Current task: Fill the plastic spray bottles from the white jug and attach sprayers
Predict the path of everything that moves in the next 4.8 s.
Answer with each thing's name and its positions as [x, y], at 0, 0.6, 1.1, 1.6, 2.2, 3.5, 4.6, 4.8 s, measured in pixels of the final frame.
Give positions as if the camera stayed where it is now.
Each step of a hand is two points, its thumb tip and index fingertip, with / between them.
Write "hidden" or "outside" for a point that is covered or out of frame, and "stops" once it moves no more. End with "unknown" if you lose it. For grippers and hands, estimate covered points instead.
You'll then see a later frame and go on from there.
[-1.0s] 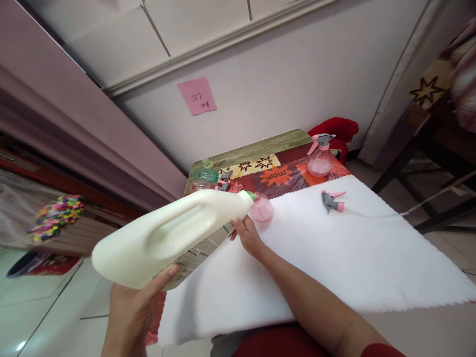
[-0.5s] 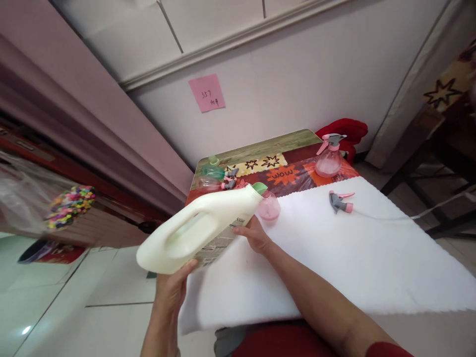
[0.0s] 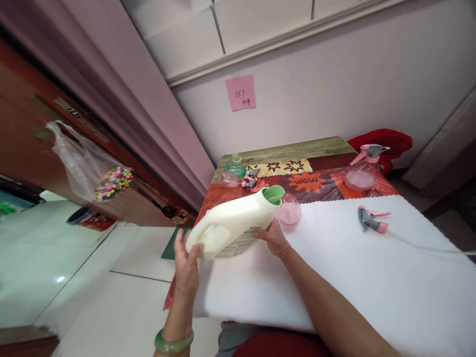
white jug with green spout: [231, 225] [207, 232] [195, 217] [204, 215] stops
pink plastic spray bottle body: [289, 211] [289, 211] [289, 211] [289, 211] [289, 208] [285, 227] [273, 229] [274, 231]
grey and pink sprayer head with tube: [370, 220] [370, 220] [370, 220] [370, 220] [360, 212] [464, 167] [353, 156] [328, 175]
left hand: [202, 241]/[189, 227] [187, 239]/[185, 240] [184, 226]/[180, 225] [201, 240]/[175, 237] [298, 221]/[270, 201] [293, 244]/[281, 223] [254, 221]/[276, 221] [256, 222]/[277, 222]
right hand: [250, 236]/[252, 212] [241, 249]/[245, 234] [243, 243]/[248, 242] [241, 234]/[252, 240] [346, 205]/[347, 207] [467, 211]/[451, 203] [334, 184]/[330, 179] [310, 201]/[311, 194]

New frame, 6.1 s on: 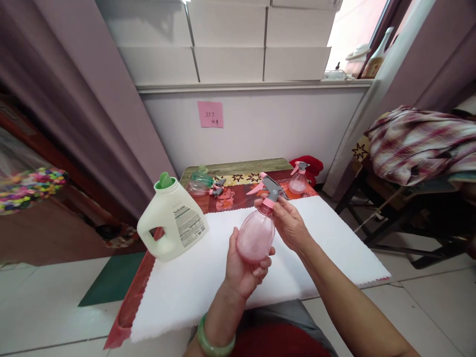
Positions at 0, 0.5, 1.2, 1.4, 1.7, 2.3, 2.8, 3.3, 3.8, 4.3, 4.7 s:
pink plastic spray bottle body: [256, 235] [251, 232] [249, 234] [248, 233] [243, 225] [247, 223] [248, 224] [250, 228] [252, 231] [254, 231] [252, 228]
left hand: [236, 227]/[267, 236] [230, 223]/[257, 228] [267, 246]/[232, 237] [268, 243]/[227, 232] [265, 234]/[220, 215] [259, 240]/[228, 214] [256, 235]/[234, 215] unknown
right hand: [274, 202]/[263, 196] [268, 200]/[260, 195] [264, 197]/[266, 198] [263, 196]/[262, 197] [264, 190]/[260, 190] [269, 186]/[260, 189] [270, 191]/[261, 194] [268, 190]/[259, 199] [267, 186]/[263, 201] [276, 189]/[268, 203] [264, 183]/[261, 198]

